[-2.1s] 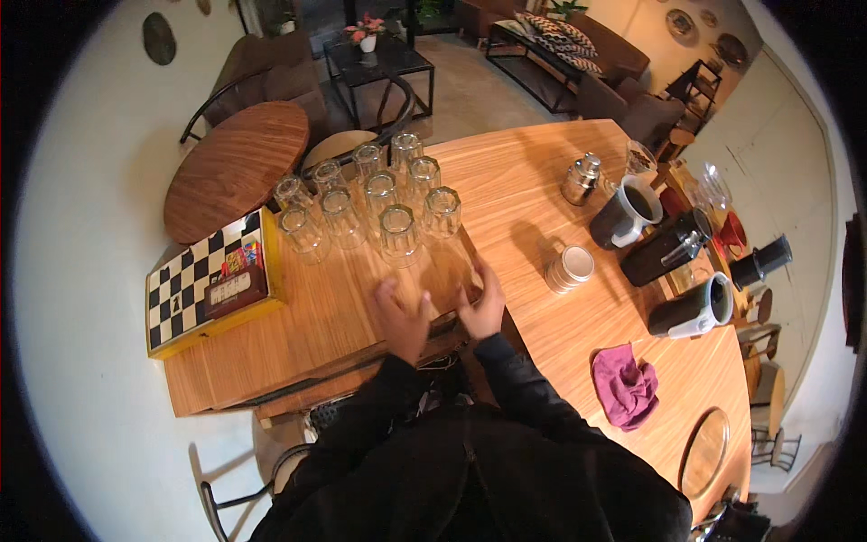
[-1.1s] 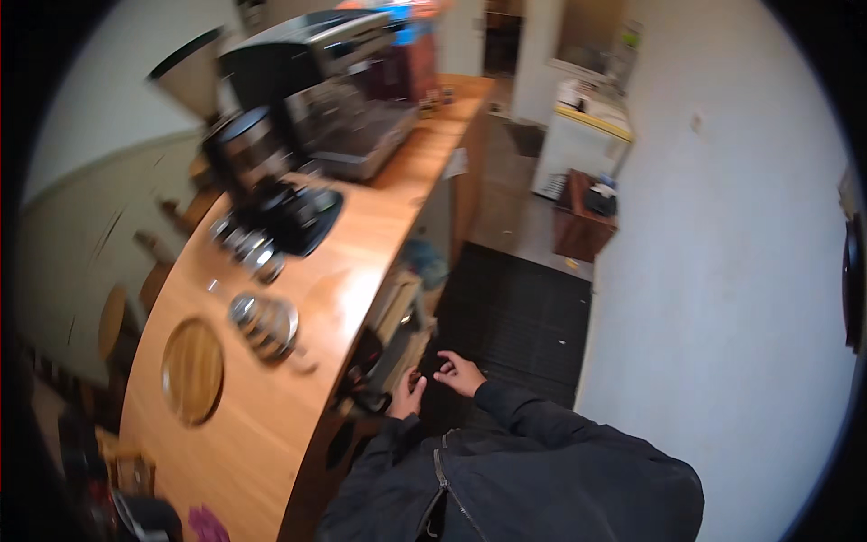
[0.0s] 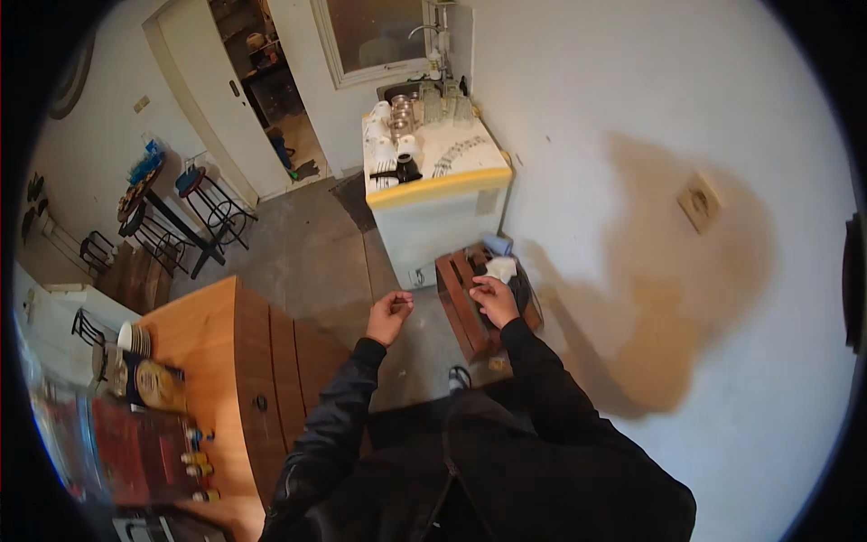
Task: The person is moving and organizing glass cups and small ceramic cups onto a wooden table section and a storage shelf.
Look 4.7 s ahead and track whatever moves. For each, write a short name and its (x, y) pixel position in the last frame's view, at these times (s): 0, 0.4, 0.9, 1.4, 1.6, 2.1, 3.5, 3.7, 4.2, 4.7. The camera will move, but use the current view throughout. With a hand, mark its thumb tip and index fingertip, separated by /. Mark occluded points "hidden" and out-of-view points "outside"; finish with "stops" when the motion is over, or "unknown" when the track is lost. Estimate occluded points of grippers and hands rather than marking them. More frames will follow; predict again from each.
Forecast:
clear faceted drinking glass: (432, 111) (432, 111) (432, 109) (441, 111) (474, 145) (556, 415) hidden hidden hidden hidden
clear faceted drinking glass: (462, 111) (462, 111) (464, 107) (498, 146) (520, 219) (515, 473) hidden hidden hidden hidden
left hand: (411, 301)/(410, 295) (414, 146)/(411, 145) (440, 114)/(427, 106) (449, 117)/(442, 106) (473, 138)/(486, 133) (558, 417)/(596, 419) unknown
right hand: (471, 291)/(473, 280) (461, 151)/(468, 143) (456, 110)/(475, 105) (491, 145)/(509, 148) (544, 228)/(537, 218) (518, 464)/(530, 488) unknown

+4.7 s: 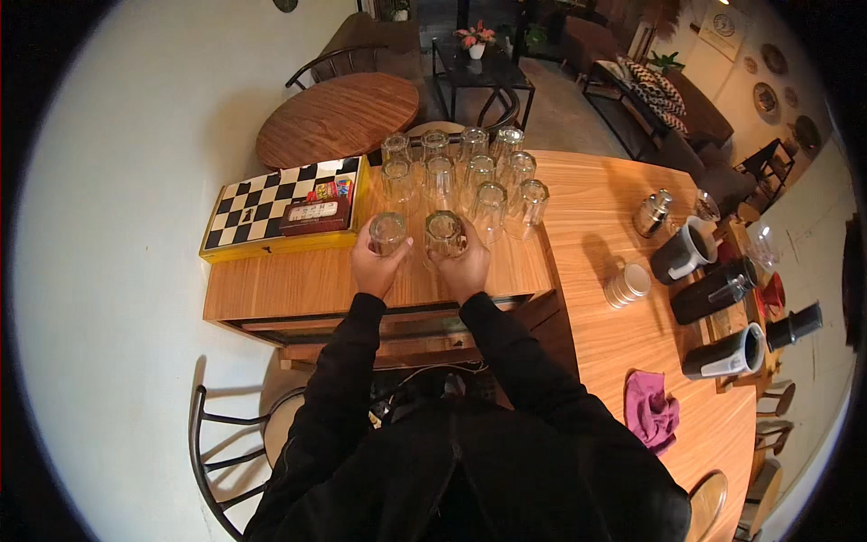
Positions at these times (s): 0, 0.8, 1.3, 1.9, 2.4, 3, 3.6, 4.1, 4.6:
clear faceted drinking glass: (389, 237) (397, 224) (399, 220) (399, 220) hidden hidden hidden hidden hidden
clear faceted drinking glass: (443, 237) (443, 217) (445, 215) (445, 215) hidden hidden hidden hidden hidden
left hand: (409, 239)/(386, 216) (407, 247)/(381, 222) (406, 247)/(383, 225) (449, 376)/(456, 368) (514, 429)/(517, 419) outside outside outside unknown
right hand: (432, 248)/(460, 215) (439, 238)/(464, 216) (445, 244)/(464, 225) (495, 381)/(500, 365) (522, 532)/(542, 524) outside outside outside unknown

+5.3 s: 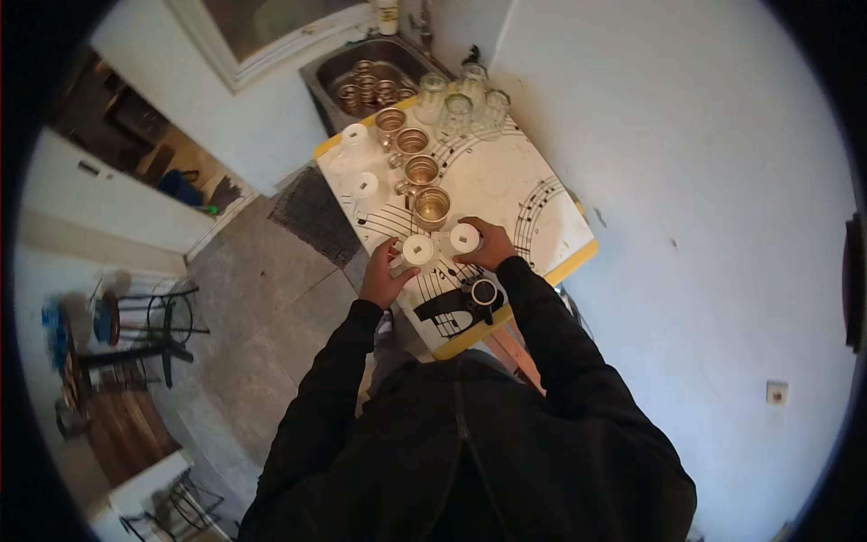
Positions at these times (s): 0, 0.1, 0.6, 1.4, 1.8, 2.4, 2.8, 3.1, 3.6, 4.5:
white ceramic cup: (417, 252) (418, 252) (422, 253) (412, 252) (400, 249) (403, 248) (400, 244) (400, 256) (475, 331) (627, 474)
white ceramic cup: (463, 240) (476, 237) (440, 276) (427, 286) (435, 277) (437, 275) (433, 276) (434, 285) (537, 389) (594, 534)
left hand: (417, 271)/(398, 239) (416, 273)/(402, 245) (409, 291)/(410, 276) (407, 298)/(411, 282) (392, 278)/(390, 244) (388, 270)/(389, 254) (389, 257)/(410, 217) (390, 279)/(413, 244) (456, 308)/(485, 314) (617, 470)/(630, 459)
right hand: (456, 260)/(462, 222) (466, 258)/(477, 222) (442, 301)/(444, 262) (423, 306)/(434, 269) (426, 301)/(452, 261) (421, 291)/(459, 266) (423, 290)/(457, 268) (420, 298)/(455, 279) (523, 393)/(545, 382) (590, 526)/(588, 538)

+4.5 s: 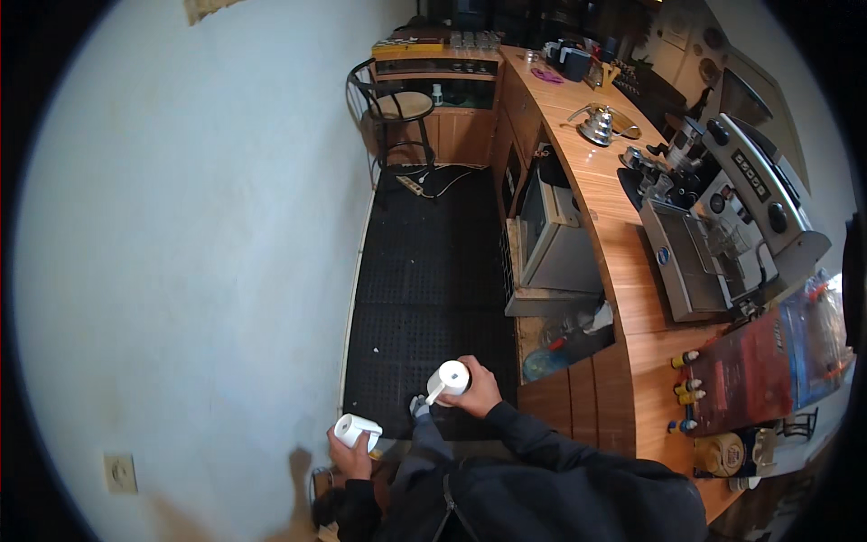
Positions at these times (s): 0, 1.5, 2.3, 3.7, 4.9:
white ceramic cup: (356, 432) (459, 51) (483, 52) stops
white ceramic cup: (448, 379) (489, 71) (496, 57) stops
left hand: (366, 431)/(342, 423) (463, 54)/(452, 53) (484, 58)/(481, 53) (479, 110)/(484, 109) (491, 308)/(499, 320)
right hand: (444, 395)/(459, 363) (485, 73)/(498, 73) (498, 60)/(494, 54) (498, 75)/(501, 77) (329, 119)/(365, 137)

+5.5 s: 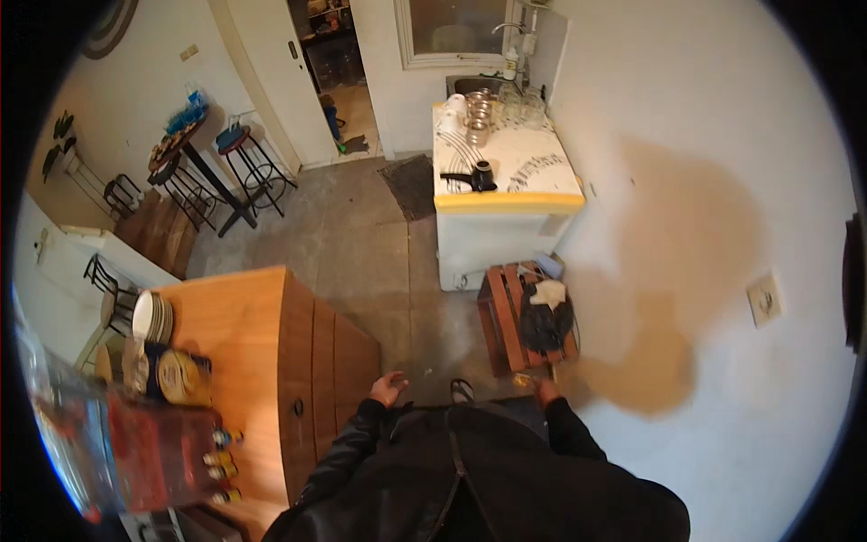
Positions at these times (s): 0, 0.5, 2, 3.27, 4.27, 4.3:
white ceramic cup: (448, 122) (448, 122) (444, 143) (399, 450) hidden hidden
white ceramic cup: (457, 104) (457, 104) (446, 112) (490, 398) outside outside
left hand: (406, 381)/(399, 372) (398, 237)/(396, 234) (432, 118)/(433, 117) (491, 390)/(491, 385) outside outside
right hand: (533, 378)/(531, 384) (425, 186)/(425, 192) (428, 158)/(429, 159) (402, 441)/(403, 439) outside outside

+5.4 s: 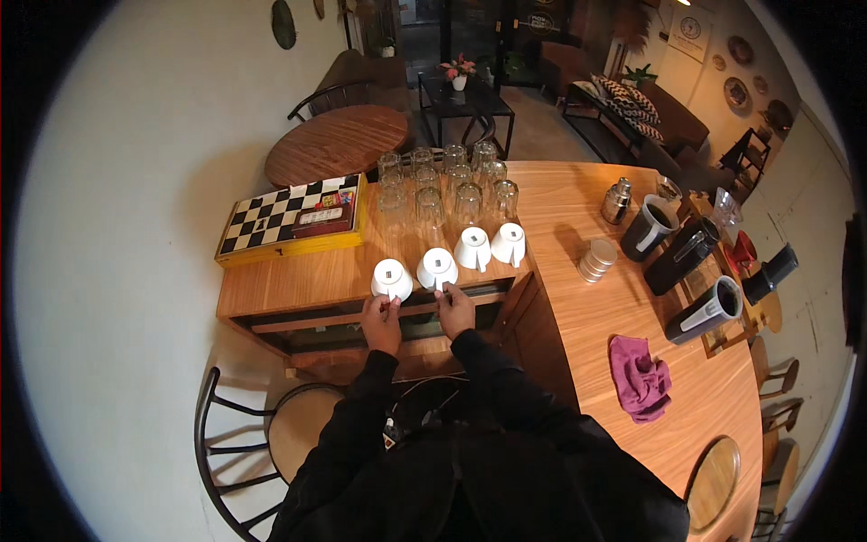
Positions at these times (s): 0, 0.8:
white ceramic cup: (392, 279) (396, 259)
left hand: (396, 299)/(391, 303) (402, 277)/(393, 280)
right hand: (437, 292)/(439, 289) (431, 274)/(439, 279)

